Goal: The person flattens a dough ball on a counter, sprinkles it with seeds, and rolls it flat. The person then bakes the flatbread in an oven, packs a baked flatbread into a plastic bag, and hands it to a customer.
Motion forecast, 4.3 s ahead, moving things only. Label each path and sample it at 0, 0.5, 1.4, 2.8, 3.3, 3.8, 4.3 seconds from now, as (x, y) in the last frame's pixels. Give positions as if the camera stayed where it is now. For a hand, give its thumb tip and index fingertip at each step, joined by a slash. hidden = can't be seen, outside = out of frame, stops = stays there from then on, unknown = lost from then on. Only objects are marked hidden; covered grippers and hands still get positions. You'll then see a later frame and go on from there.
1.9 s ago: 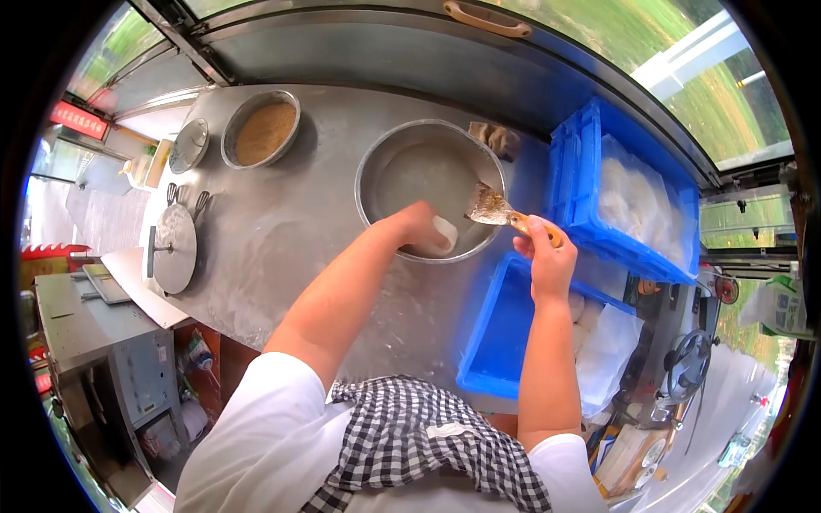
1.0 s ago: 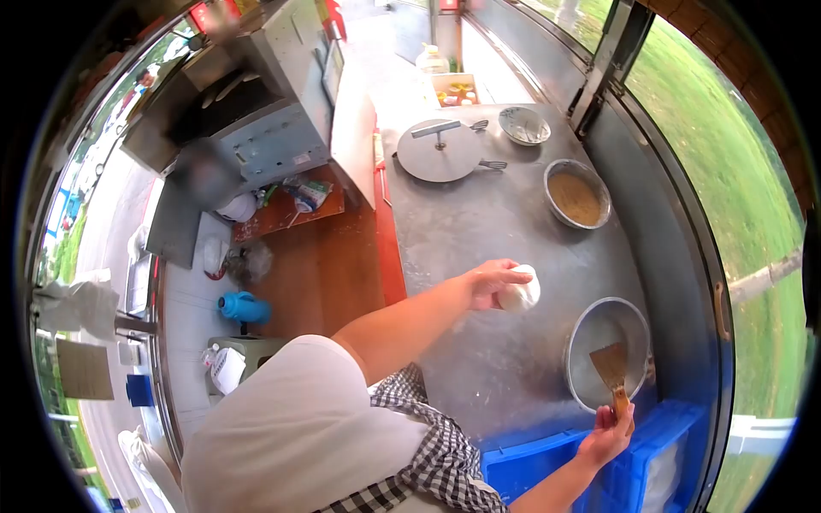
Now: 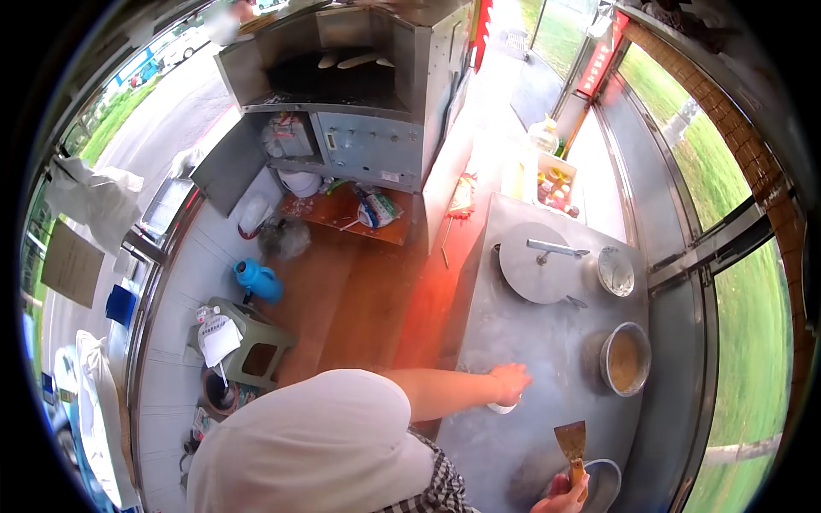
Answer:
white dough ball: (503, 403) (506, 390) (511, 366) (506, 386) (506, 386) hidden hidden
left hand: (517, 399)/(524, 384) (511, 415)/(529, 400) (512, 411)/(536, 398) (459, 366)/(486, 350) (315, 303)/(317, 302) (242, 286)/(249, 289) (224, 322)/(231, 325)
right hand: (586, 474)/(582, 469) (580, 472)/(574, 467) (548, 470)/(558, 468) (522, 376)/(538, 366) (464, 299)/(476, 280) (333, 231)/(341, 228) (279, 224)/(284, 227)

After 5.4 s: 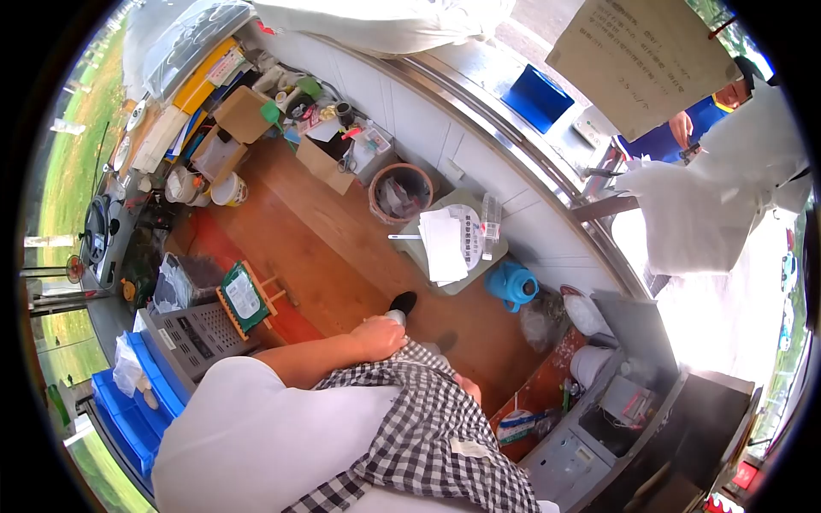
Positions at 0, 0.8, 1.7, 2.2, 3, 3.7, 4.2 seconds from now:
clear plastic bag: hidden hidden hidden hidden (613, 227) (480, 335) (448, 303)
left hand: (404, 344)/(392, 344) (438, 374)/(432, 364) (429, 349)/(426, 331) (650, 224)/(641, 195) (593, 221)/(598, 215) (460, 280)/(464, 280) (383, 194)/(376, 197)
right hand: (453, 376)/(453, 383) (488, 386)/(479, 391) (516, 385)/(510, 384) (570, 350)/(577, 340) (569, 368)/(575, 359) (552, 316)/(569, 264) (513, 292)/(506, 291)

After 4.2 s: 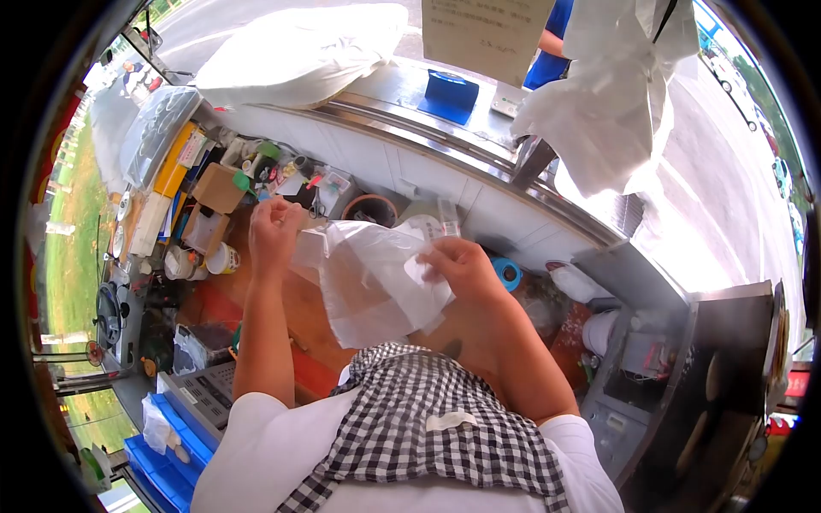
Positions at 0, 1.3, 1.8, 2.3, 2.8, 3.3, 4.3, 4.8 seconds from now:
clear plastic bag: (372, 280) (431, 264) (498, 321) (627, 395) (650, 392) (780, 409) (776, 396) (772, 398)
left hand: (300, 209)/(298, 214) (415, 225)/(411, 230) (473, 279)/(483, 265) (617, 301)/(620, 321) (665, 332)/(660, 342) (741, 407)/(729, 415) (762, 413)/(753, 422) (760, 413)/(750, 423)
right hand: (424, 255)/(422, 258) (481, 291)/(511, 260) (545, 341)/(540, 335) (665, 427)/(664, 409) (696, 398)/(691, 373) unknown

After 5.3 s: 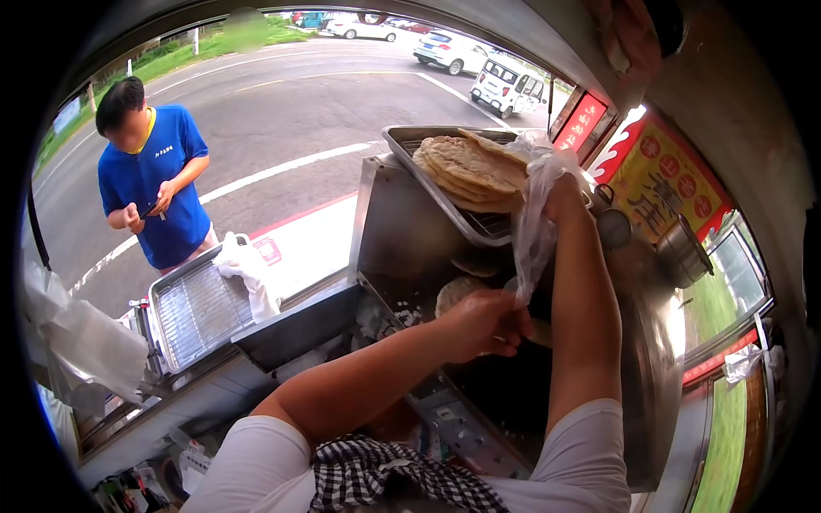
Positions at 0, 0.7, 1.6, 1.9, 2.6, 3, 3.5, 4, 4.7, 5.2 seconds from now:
clear plastic bag: (535, 218) (532, 210) (410, 327) (320, 379) (199, 394) (180, 370) (186, 282) (189, 280) hidden hidden
round baked flatbread: (482, 159) (472, 158) (382, 282) (300, 353) (193, 395) (186, 375) (189, 288) (190, 300) hidden hidden
left hand: (519, 292)/(522, 318) (500, 280)/(508, 308) (295, 235)/(311, 245) (242, 278)/(254, 289) (170, 354)/(174, 353) (158, 331)/(158, 325) (187, 419)/(177, 407) (166, 455)/(157, 448) (110, 394)/(93, 387) (113, 374)/(99, 378)
right hand: (544, 164)/(535, 166) (526, 145)/(513, 149) (425, 323)/(432, 300) (340, 401)/(338, 386) (224, 377)/(227, 351) (173, 330)/(171, 323) (188, 258)/(187, 258) (186, 259)/(194, 238) (179, 391)/(182, 382) (226, 409)/(227, 403)

